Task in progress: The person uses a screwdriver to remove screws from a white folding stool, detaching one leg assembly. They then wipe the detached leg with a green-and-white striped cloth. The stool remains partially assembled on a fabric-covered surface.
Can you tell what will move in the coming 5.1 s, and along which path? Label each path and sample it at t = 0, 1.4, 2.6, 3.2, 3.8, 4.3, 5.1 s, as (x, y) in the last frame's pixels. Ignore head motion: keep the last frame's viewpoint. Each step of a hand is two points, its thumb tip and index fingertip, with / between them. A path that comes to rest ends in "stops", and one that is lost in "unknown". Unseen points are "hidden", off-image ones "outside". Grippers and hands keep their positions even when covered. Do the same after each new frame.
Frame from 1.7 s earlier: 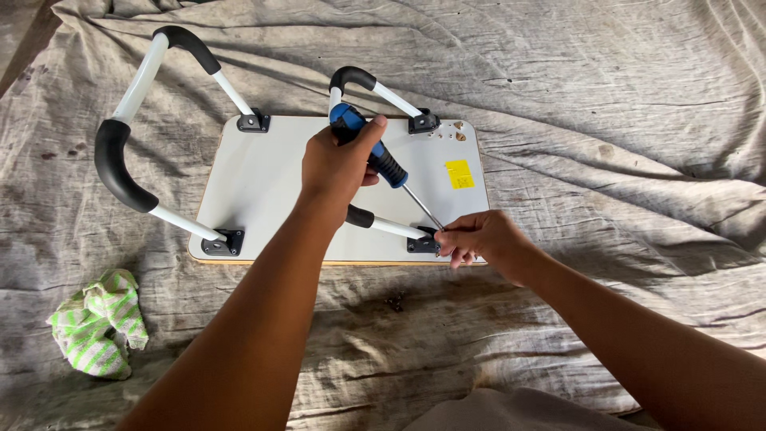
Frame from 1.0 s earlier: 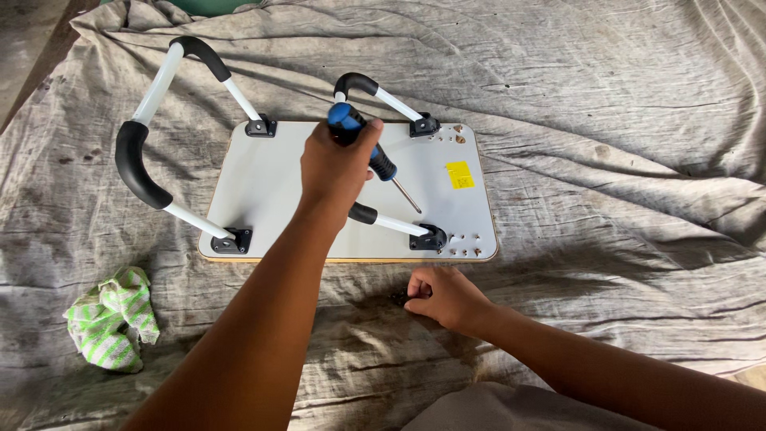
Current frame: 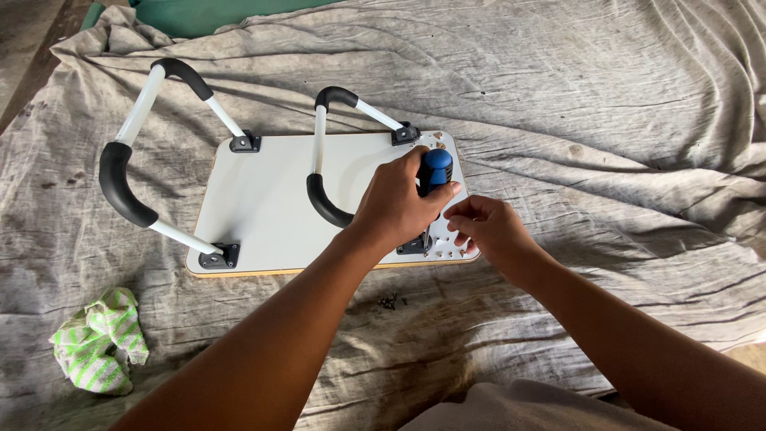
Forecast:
blue and black screwdriver: (434, 182) (437, 193) (440, 195) (438, 198) (431, 197) (438, 192) (427, 200)
left hand: (460, 185)/(435, 176) (471, 181)/(457, 158) (467, 176)/(463, 168) (471, 180)/(450, 153) (473, 175)/(433, 154) (460, 175)/(440, 160) (460, 175)/(442, 142)
right hand: (453, 220)/(448, 221) (449, 156)/(447, 155) (458, 155)/(452, 148) (451, 152)/(442, 151) (441, 153)/(444, 147) (450, 144)/(453, 138) (439, 156)/(431, 147)

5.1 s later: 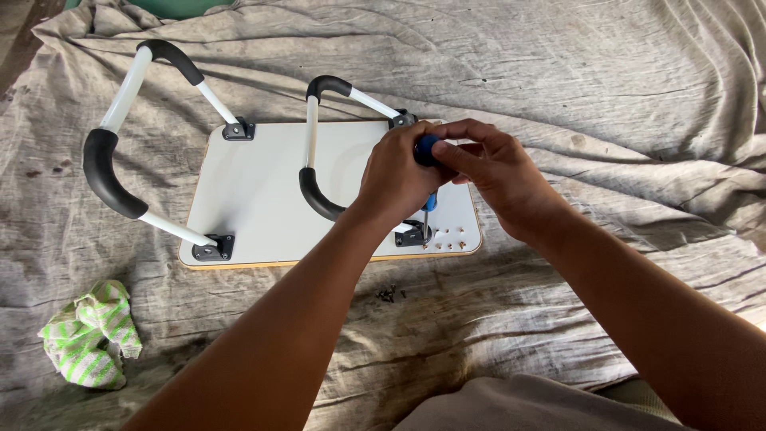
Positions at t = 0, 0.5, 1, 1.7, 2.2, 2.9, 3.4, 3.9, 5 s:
blue and black screwdriver: (429, 194) (438, 192) (437, 183) (443, 183) (440, 181) stops
left hand: (463, 168)/(444, 134) (476, 172)/(442, 156) (465, 167)/(449, 147) (471, 167)/(448, 149) (455, 154)/(440, 140) (454, 160)/(446, 132) (456, 160)/(442, 142) (456, 166)/(448, 141) (459, 175)/(439, 151)
right hand: (441, 148)/(433, 139) (448, 138)/(455, 130) (454, 126)/(442, 118) (446, 144)/(455, 129) (455, 135)/(440, 114) (453, 129)/(450, 122) (457, 131)/(440, 127) (456, 133)/(444, 129) (459, 137)/(445, 132)

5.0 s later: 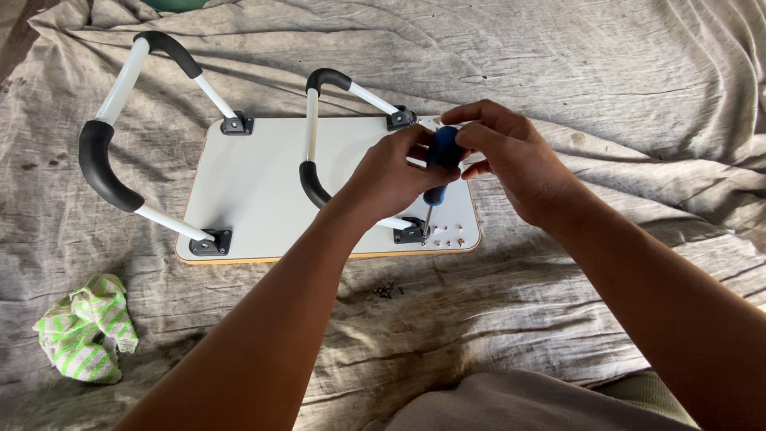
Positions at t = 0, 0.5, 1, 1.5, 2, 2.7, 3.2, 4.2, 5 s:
blue and black screwdriver: (437, 182) (437, 186) (443, 182) (434, 181) (438, 182) (431, 186) (437, 184) (408, 177) (389, 174)
left hand: (461, 173)/(440, 148) (466, 180)/(450, 155) (467, 164)/(454, 142) (458, 175)/(442, 159) (457, 172)/(441, 143) (467, 175)/(421, 159) (467, 173)/(438, 162) (433, 162)/(403, 157) (406, 145)/(382, 165)
right hand: (461, 134)/(446, 129) (453, 137)/(440, 137) (456, 139)/(450, 133) (455, 129)/(449, 133) (450, 131)/(433, 126) (437, 129)/(435, 131) (448, 125)/(429, 118) (428, 249)/(431, 239) (412, 242)/(418, 235)

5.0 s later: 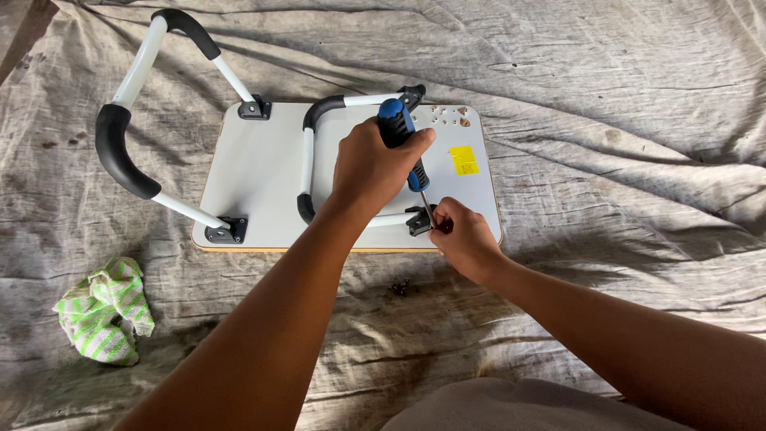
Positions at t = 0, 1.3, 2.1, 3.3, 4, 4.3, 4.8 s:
blue and black screwdriver: (412, 165) (265, 141) (293, 180) (288, 193) stops
white U-shaped stool leg with black corners: (306, 162) (306, 162) (306, 162) (304, 165) (335, 183) (348, 191) (377, 203)
green-and-white striped cloth: (104, 311) (104, 311) (104, 311) (104, 311) (259, 237) (364, 206) (403, 213)
left hand: (431, 135)/(405, 155) (233, 138)/(211, 146) (287, 197)/(279, 199) (238, 219)/(238, 225) (277, 229)/(272, 225) (372, 191)/(350, 177) (409, 186)/(391, 195)
right hand: (431, 234)/(437, 228) (391, 299)/(393, 303) (396, 283)/(399, 286) (396, 252)/(389, 209) (442, 235)/(433, 224) (468, 214)/(459, 210) (507, 165)/(474, 181)

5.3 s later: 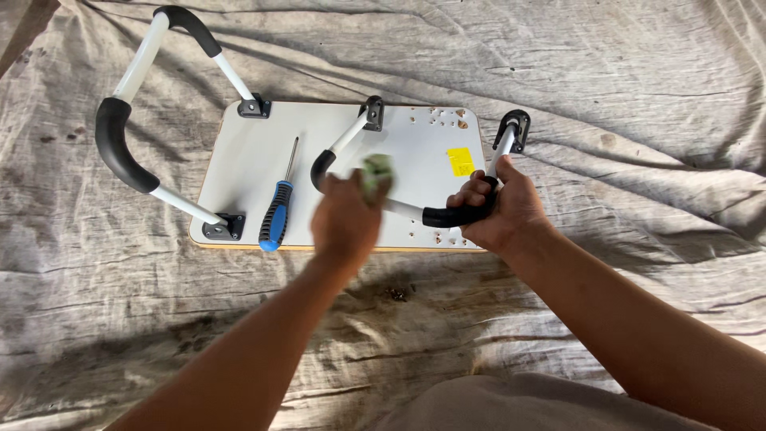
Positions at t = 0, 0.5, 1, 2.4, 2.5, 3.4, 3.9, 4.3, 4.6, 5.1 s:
white U-shaped stool leg with black corners: (377, 202) (374, 210) (381, 231) (411, 226) (417, 228) (488, 191) (506, 198) (511, 197) (510, 198) (535, 97)
green-and-white striped cloth: (375, 177) (343, 90) (378, 199) (326, 185) (320, 201) (407, 219) (378, 212) (368, 191) (363, 186) (330, 145)
left hand: (392, 183)/(367, 187) (368, 82)/(322, 57) (381, 213)/(372, 207) (322, 189)/(319, 184) (315, 190)/(311, 190) (407, 232)/(407, 209) (370, 215)/(370, 204) (361, 196)/(364, 186) (356, 191)/(355, 181) (306, 125)/(316, 130)
right hand: (507, 155)/(484, 177) (503, 161)/(480, 183) (497, 162)/(477, 189) (506, 140)/(495, 164) (508, 138)/(495, 164) (565, 130)/(525, 170) (566, 124)/(535, 170) (565, 124)/(536, 166) (565, 131)/(534, 171) (492, 64)/(509, 117)

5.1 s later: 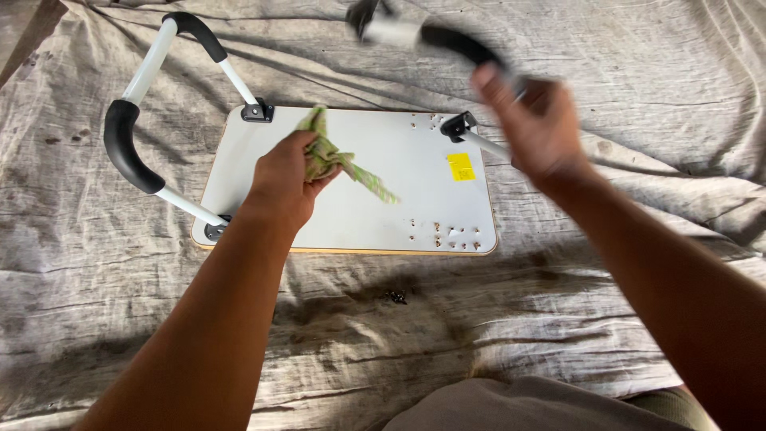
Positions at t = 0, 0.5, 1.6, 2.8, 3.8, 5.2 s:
white U-shaped stool leg with black corners: (527, 108) (480, 216) (507, 157) (518, 161) (447, 164) (485, 233)
green-and-white striped cloth: (330, 156) (349, 203) (340, 140) (323, 107) (351, 83) (358, 230)
left hand: (308, 137)/(317, 142) (349, 191)/(346, 178) (354, 110)/(336, 130) (326, 69)/(316, 78) (358, 86)/(342, 63) (358, 225)/(357, 205)
right hand: (484, 77)/(502, 127) (404, 264)/(444, 251) (566, 13)/(558, 49) (462, 88)/(469, 119) (409, 146)/(412, 172) (478, 203)/(511, 193)

